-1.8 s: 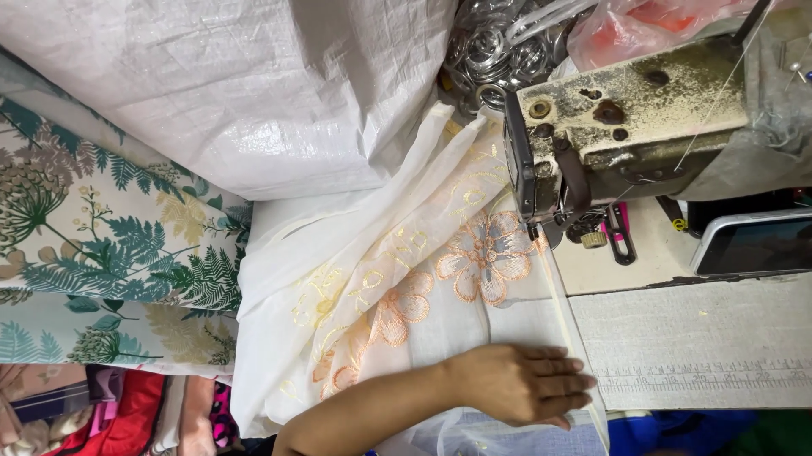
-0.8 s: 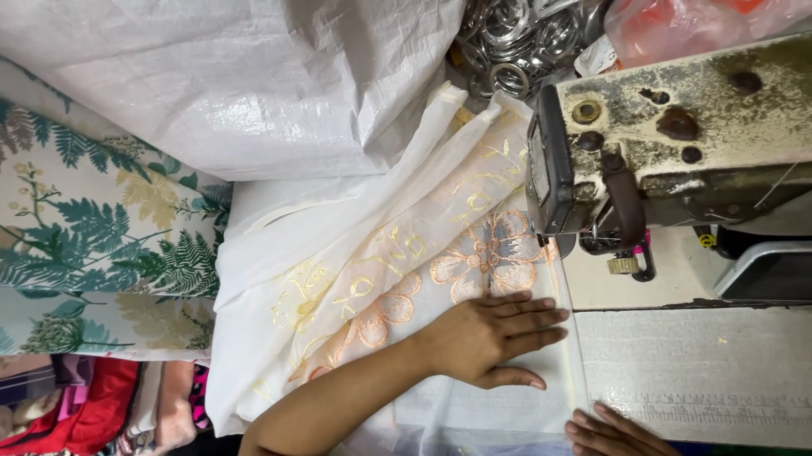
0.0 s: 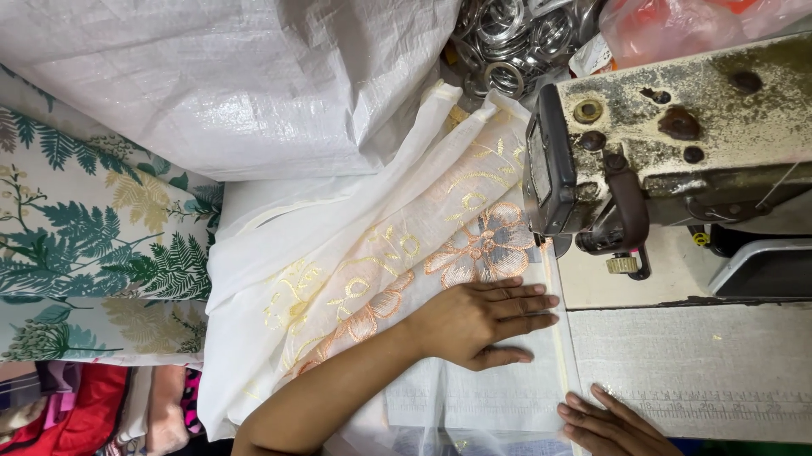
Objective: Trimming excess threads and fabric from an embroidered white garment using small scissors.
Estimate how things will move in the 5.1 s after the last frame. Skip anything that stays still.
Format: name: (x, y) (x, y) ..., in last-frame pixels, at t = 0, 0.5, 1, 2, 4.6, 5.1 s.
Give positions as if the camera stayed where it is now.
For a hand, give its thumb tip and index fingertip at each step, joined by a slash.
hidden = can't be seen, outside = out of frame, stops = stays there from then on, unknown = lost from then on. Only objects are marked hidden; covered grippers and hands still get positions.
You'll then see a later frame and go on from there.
sheer white embroidered fabric: (378, 276) (379, 274) (381, 267) (366, 270) (363, 287) (378, 289)
left hand: (530, 359)/(555, 318) (519, 369)/(556, 314) (516, 353)/(553, 298) (512, 266)/(523, 235) (557, 280)/(528, 205) (531, 334)/(506, 246)
right hand: outside/(560, 429) (578, 423)/(558, 411) (571, 397)/(553, 390) (563, 364)/(544, 358) unknown

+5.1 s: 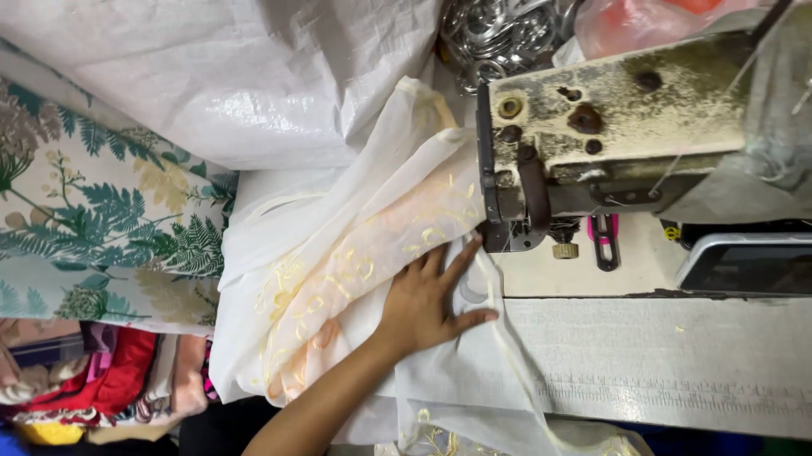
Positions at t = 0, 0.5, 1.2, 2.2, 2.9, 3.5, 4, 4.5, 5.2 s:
small metal thread snips: (605, 242) (602, 243) (569, 279) (506, 293) (548, 327) (620, 392) (468, 423) (562, 309) (559, 294)
left hand: (493, 316)/(477, 234) (492, 306)/(497, 294) (479, 299)/(482, 307) (478, 310)/(486, 314) (478, 309)/(489, 317) (468, 331)/(490, 321) (481, 316)/(490, 297) (480, 342)/(501, 294) (485, 336)/(501, 315)

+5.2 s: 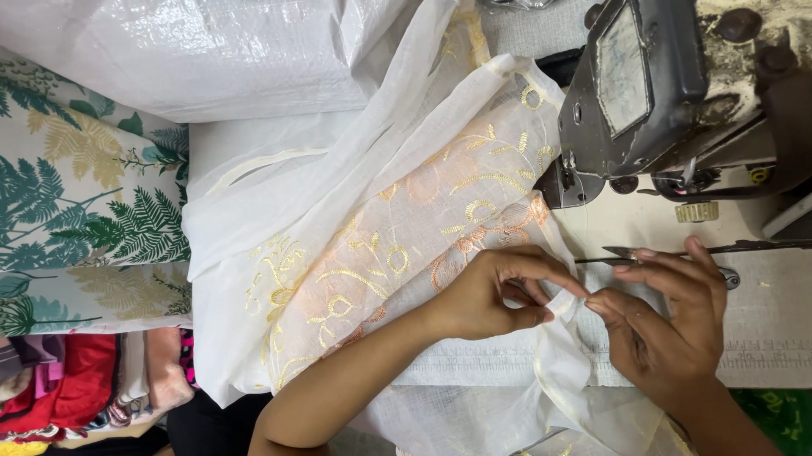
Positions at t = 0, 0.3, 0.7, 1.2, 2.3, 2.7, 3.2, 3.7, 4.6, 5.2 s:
small metal thread snips: (666, 263) (666, 263) (666, 263) (657, 294) (614, 309) (620, 316) (630, 319) (627, 317) (592, 308) (627, 309)
left hand: (553, 317)/(580, 293) (549, 307)/(581, 290) (572, 329)/(586, 303) (567, 315)/(585, 280) (567, 309)/(586, 280) (564, 312)/(583, 284) (572, 319)/(587, 291) (571, 318)/(582, 288) (567, 318)/(580, 293) (558, 307)/(585, 290)
right hand: (597, 303)/(598, 297) (583, 333)/(589, 326) (618, 309)/(633, 286) (667, 291)/(644, 280) (574, 312)/(609, 291) (576, 312)/(611, 294) (579, 327)/(612, 311) (582, 317)/(610, 301) (584, 315)/(597, 302) (599, 311)/(622, 296)

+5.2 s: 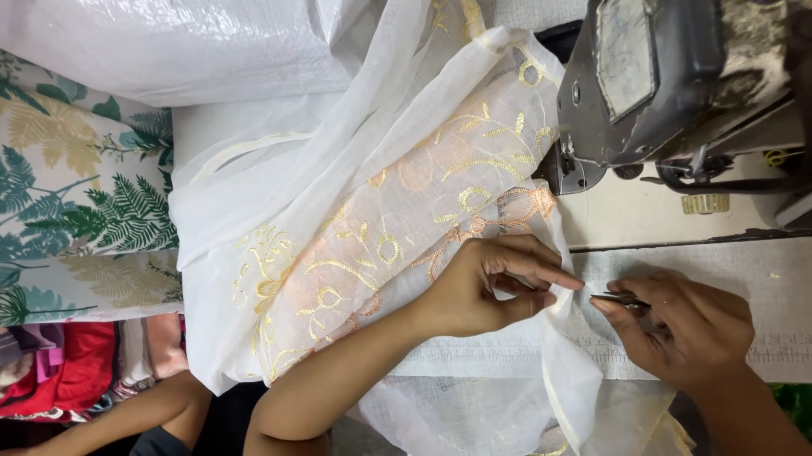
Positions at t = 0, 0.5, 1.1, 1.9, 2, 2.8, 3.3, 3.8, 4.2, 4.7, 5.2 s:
small metal thread snips: (624, 301) (609, 309) (610, 307) (610, 310) (610, 312) (597, 311) (616, 309) (617, 307) (617, 309) (608, 305) (601, 301)
left hand: (551, 299)/(579, 281) (558, 308)/(579, 283) (561, 303)/(581, 284) (565, 306)/(583, 287) (565, 309)/(584, 289) (567, 308)/(588, 288) (569, 297)/(580, 285) stops
right hand: (595, 301)/(620, 286) (572, 312)/(611, 295) (571, 304)/(608, 289) (573, 308)/(606, 294) (576, 315)/(604, 294) (581, 319)/(601, 303) (577, 307)/(617, 295) (575, 304)/(616, 295) (576, 304)/(613, 293) stops

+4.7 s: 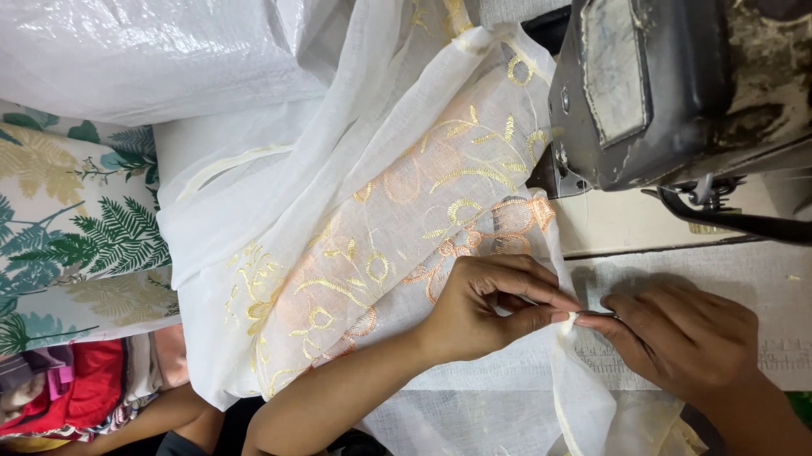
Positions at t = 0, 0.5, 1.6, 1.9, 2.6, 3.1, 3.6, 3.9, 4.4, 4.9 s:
small metal thread snips: (612, 319) (604, 313) (606, 313) (594, 311) (581, 307) (620, 317) (622, 325) stops
right hand: (576, 317)/(616, 305) (578, 319)/(610, 305) (575, 314)/(612, 306) (578, 317)/(602, 298) (574, 319)/(590, 298) (576, 316)/(630, 305) (575, 323)/(623, 309) (575, 322)/(618, 311) stops

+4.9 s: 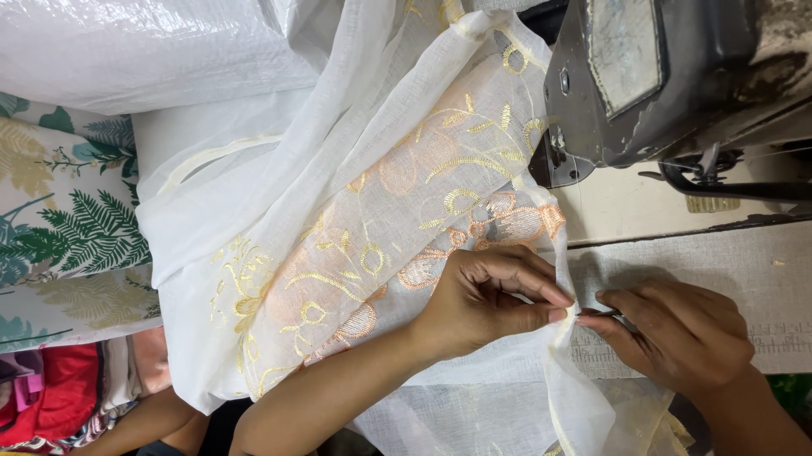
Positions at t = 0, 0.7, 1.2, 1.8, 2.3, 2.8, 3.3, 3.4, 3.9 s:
sheer white embroidered fabric: (360, 257) (361, 260) (361, 256) (384, 251) (368, 261) (366, 262) (362, 257) stops
small metal thread snips: (612, 315) (596, 313) (588, 314) (587, 308) (625, 309) (612, 322) (607, 318) stops
right hand: (576, 316)/(608, 297) (584, 319)/(601, 300) (582, 317)/(602, 300) (580, 311)/(602, 301) (595, 313)/(621, 294) (565, 332)/(606, 303) (566, 325)/(605, 300) (567, 324)/(604, 301) (568, 316)/(607, 299)

